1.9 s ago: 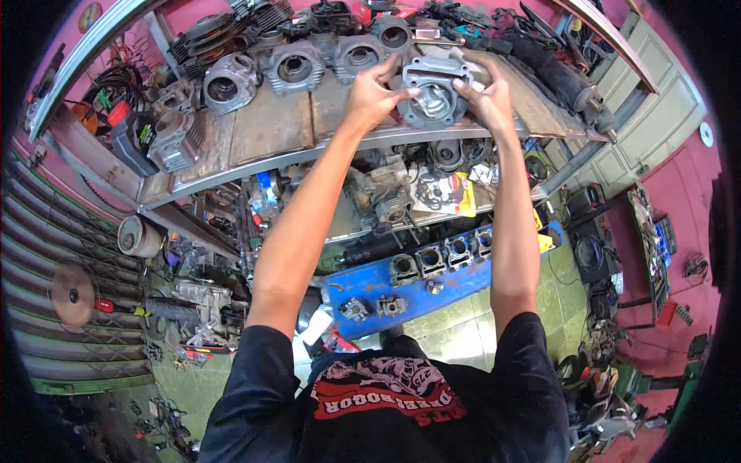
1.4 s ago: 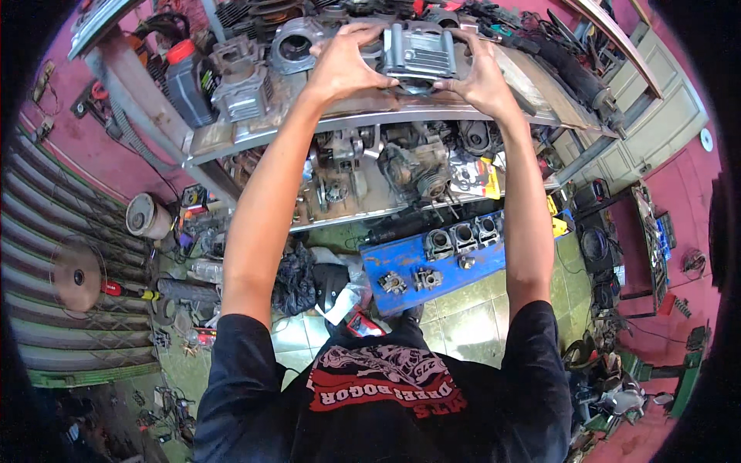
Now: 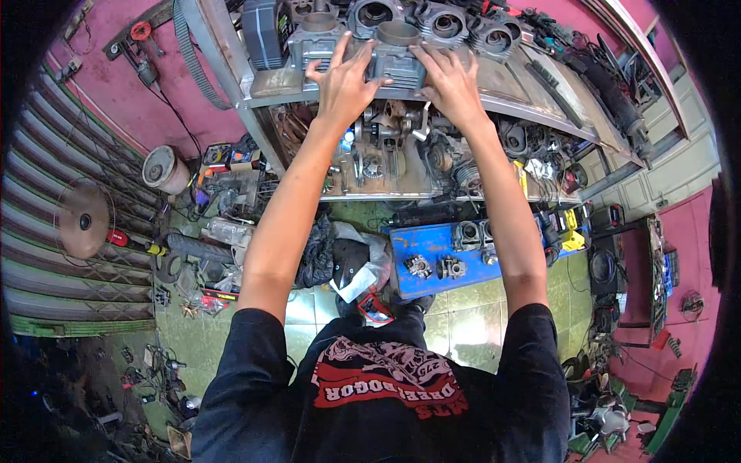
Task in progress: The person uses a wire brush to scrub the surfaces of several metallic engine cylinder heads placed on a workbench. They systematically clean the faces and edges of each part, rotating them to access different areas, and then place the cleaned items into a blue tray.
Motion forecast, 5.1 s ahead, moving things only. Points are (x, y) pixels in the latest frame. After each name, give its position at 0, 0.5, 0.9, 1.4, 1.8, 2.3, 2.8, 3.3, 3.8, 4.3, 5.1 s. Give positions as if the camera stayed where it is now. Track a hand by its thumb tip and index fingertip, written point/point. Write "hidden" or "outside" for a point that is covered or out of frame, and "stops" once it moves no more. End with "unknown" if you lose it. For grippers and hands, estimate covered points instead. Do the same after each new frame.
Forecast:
large gray engine cylinder block: (397, 57) (391, 56) (388, 49) (381, 43) (374, 44) stops
left hand: (391, 80)/(376, 43) (376, 77)/(374, 45) (356, 67)/(361, 35) (358, 66)/(356, 34) (377, 70)/(382, 44) (447, 204)/(448, 192) (455, 268)/(455, 254) (453, 265)/(454, 251) (450, 260)/(451, 252) (453, 245)/(451, 239) (449, 249)/(460, 230)
right hand: (425, 88)/(413, 47) (413, 72)/(400, 48) (409, 62)/(395, 38) (401, 57)/(389, 34) (410, 73)/(405, 41) (453, 200)/(454, 193) (459, 269)/(459, 256) (467, 262)/(468, 249) (470, 257)/(468, 252) (468, 248)/(468, 238) (473, 252)/(473, 232)

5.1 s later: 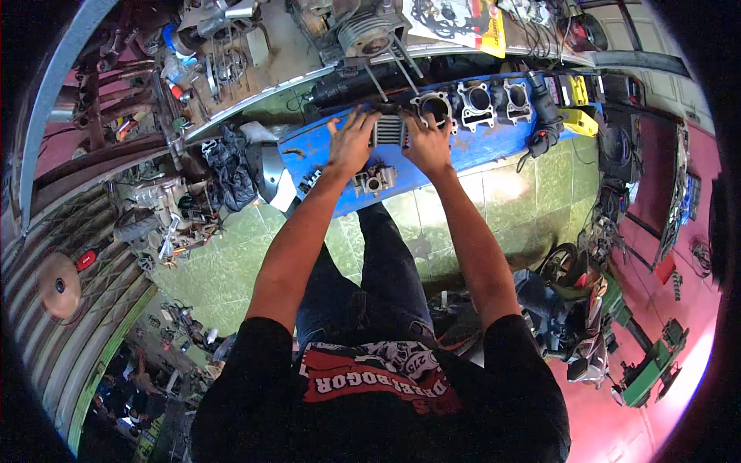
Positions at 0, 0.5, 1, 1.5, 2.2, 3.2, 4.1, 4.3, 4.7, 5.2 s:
small finned engine cylinder block: (388, 128) (374, 168) (267, 172) hidden hidden hidden hidden hidden hidden hidden
left hand: (369, 145)/(379, 115) (352, 183)/(364, 145) (237, 207)/(205, 118) unknown
right hand: (409, 142)/(404, 114) (393, 188)/(400, 144) (381, 200)/(335, 88) unknown

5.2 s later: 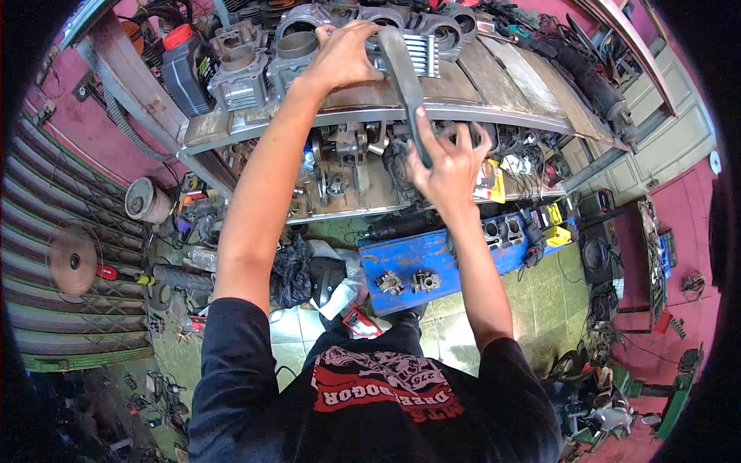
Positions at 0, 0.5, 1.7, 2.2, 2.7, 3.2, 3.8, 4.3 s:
wire brush with dark handle: (409, 93) (411, 87) (423, 85) (408, 92) (397, 87) (417, 71) (405, 97) (420, 84)
right hand: (415, 145)/(419, 109) (419, 139)/(421, 103) (417, 135)/(427, 103) (395, 139)/(408, 105) (389, 137)/(402, 102) (399, 119)/(416, 85) (396, 143)/(410, 109) (408, 130)/(424, 96)

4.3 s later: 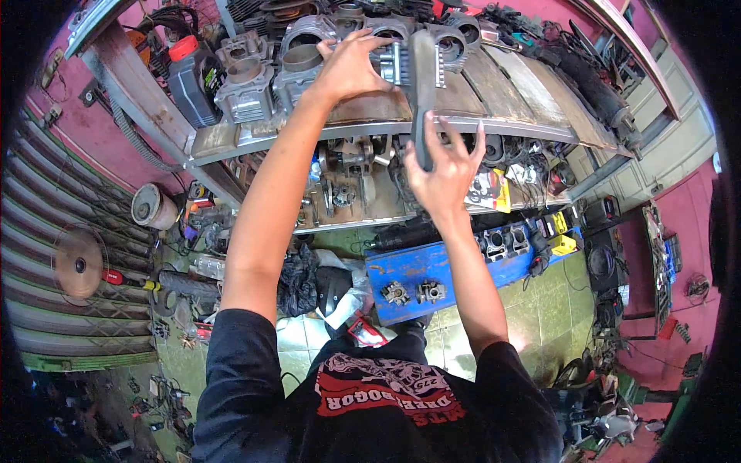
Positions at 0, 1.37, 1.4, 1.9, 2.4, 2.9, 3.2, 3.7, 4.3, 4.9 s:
small finned engine cylinder block: (409, 65) (406, 67) (405, 67) (408, 65) (409, 65) (420, 85) (412, 89) (410, 83) (417, 76) (415, 76)
wire brush with dark handle: (424, 100) (429, 118) (430, 117) (460, 109) (428, 105) (429, 147) (421, 149) (423, 151) (439, 142) (438, 143)
left hand: (393, 91)/(393, 40) (385, 91)/(387, 44) (384, 92)/(387, 45) (385, 91)/(386, 42) (388, 93)/(387, 43) (389, 104)/(405, 67) (389, 109)/(396, 66) (389, 114)/(378, 87) (406, 107)/(385, 87) (408, 106)/(385, 82)
right hand: (413, 144)/(428, 109) (428, 161)/(438, 125) (427, 167)/(438, 131) (446, 149)/(465, 123) (418, 153)/(432, 120) (418, 193)/(432, 159) (417, 194)/(427, 163) (423, 195)/(431, 165) (438, 185)/(448, 156) (437, 186)/(446, 157)

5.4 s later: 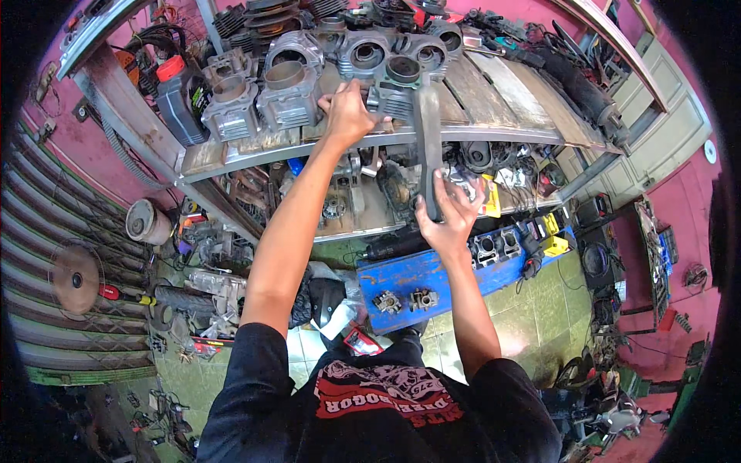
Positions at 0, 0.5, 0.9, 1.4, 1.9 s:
wire brush with dark handle: (431, 148) (411, 132) (418, 135) (424, 128) (458, 130)
right hand: (424, 197)/(435, 168) (419, 177)/(420, 142) (427, 185)/(427, 148) (442, 180)/(439, 142) (444, 172)/(463, 142)

